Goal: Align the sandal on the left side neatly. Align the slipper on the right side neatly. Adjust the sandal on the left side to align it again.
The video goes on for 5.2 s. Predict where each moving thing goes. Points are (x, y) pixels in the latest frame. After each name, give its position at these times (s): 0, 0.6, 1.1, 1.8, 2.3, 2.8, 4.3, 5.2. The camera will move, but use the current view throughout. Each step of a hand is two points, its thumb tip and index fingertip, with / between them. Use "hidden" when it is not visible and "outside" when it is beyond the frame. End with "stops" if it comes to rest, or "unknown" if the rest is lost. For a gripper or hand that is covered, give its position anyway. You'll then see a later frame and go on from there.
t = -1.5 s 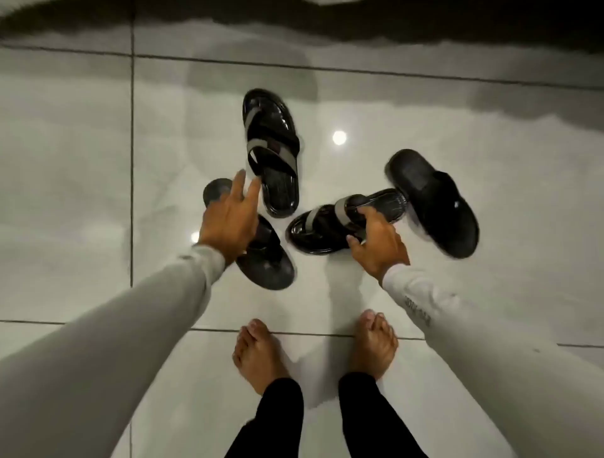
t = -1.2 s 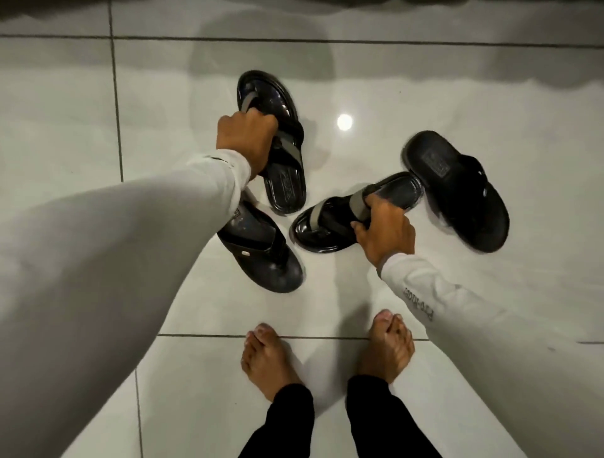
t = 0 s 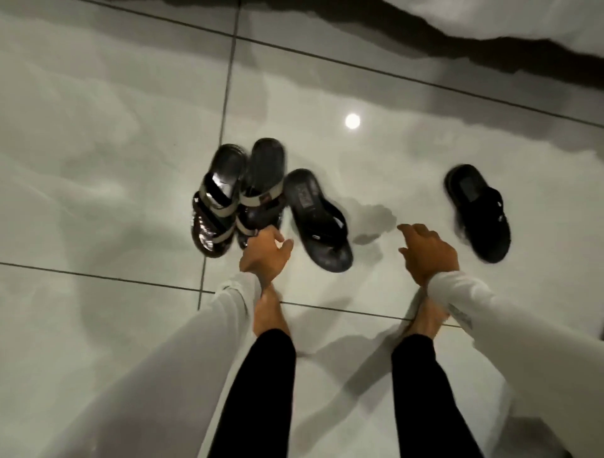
glossy black sandal with grey straps: (217, 200) (217, 200) (217, 200) (217, 200) (217, 200) (217, 200) (217, 198) (284, 131)
glossy black sandal with grey straps: (261, 193) (261, 193) (261, 193) (261, 193) (261, 193) (261, 193) (260, 195) (326, 133)
plain black flip-flop slipper: (318, 220) (338, 224) (413, 211) (504, 183) (520, 174) stops
plain black flip-flop slipper: (478, 212) (478, 215) (467, 211) (544, 191) (559, 185) (548, 198) stops
left hand: (291, 240)/(281, 244) (364, 250)/(357, 235) (437, 233)/(437, 214) (533, 204)/(535, 189) (553, 197)/(555, 181) (566, 208)/(569, 175) (218, 210)/(217, 207) (282, 137)/(285, 118)
right hand: (403, 250)/(402, 224) (488, 243)/(482, 237) (479, 233)/(465, 224) (561, 211)/(550, 203) (579, 206)/(571, 197) (585, 210)/(598, 182) (274, 211)/(259, 194) (338, 135)/(335, 119)

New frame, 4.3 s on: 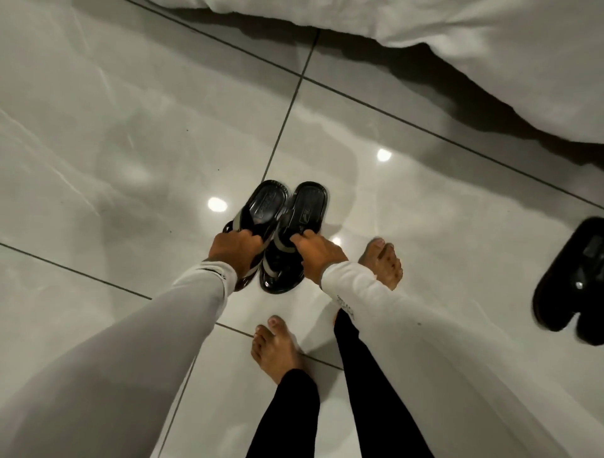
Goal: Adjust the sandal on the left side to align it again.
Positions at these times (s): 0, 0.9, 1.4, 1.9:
glossy black sandal with grey straps: (251, 231) (338, 178) (338, 152) (334, 165)
glossy black sandal with grey straps: (294, 237) (377, 189) (375, 174) (372, 179)
left hand: (252, 251)/(251, 246) (335, 191)/(343, 172) (338, 161)/(343, 143) (338, 166)/(349, 134)
right hand: (309, 263)/(296, 240) (393, 199)/(392, 182) (389, 186)/(390, 168) (385, 194)/(389, 164)

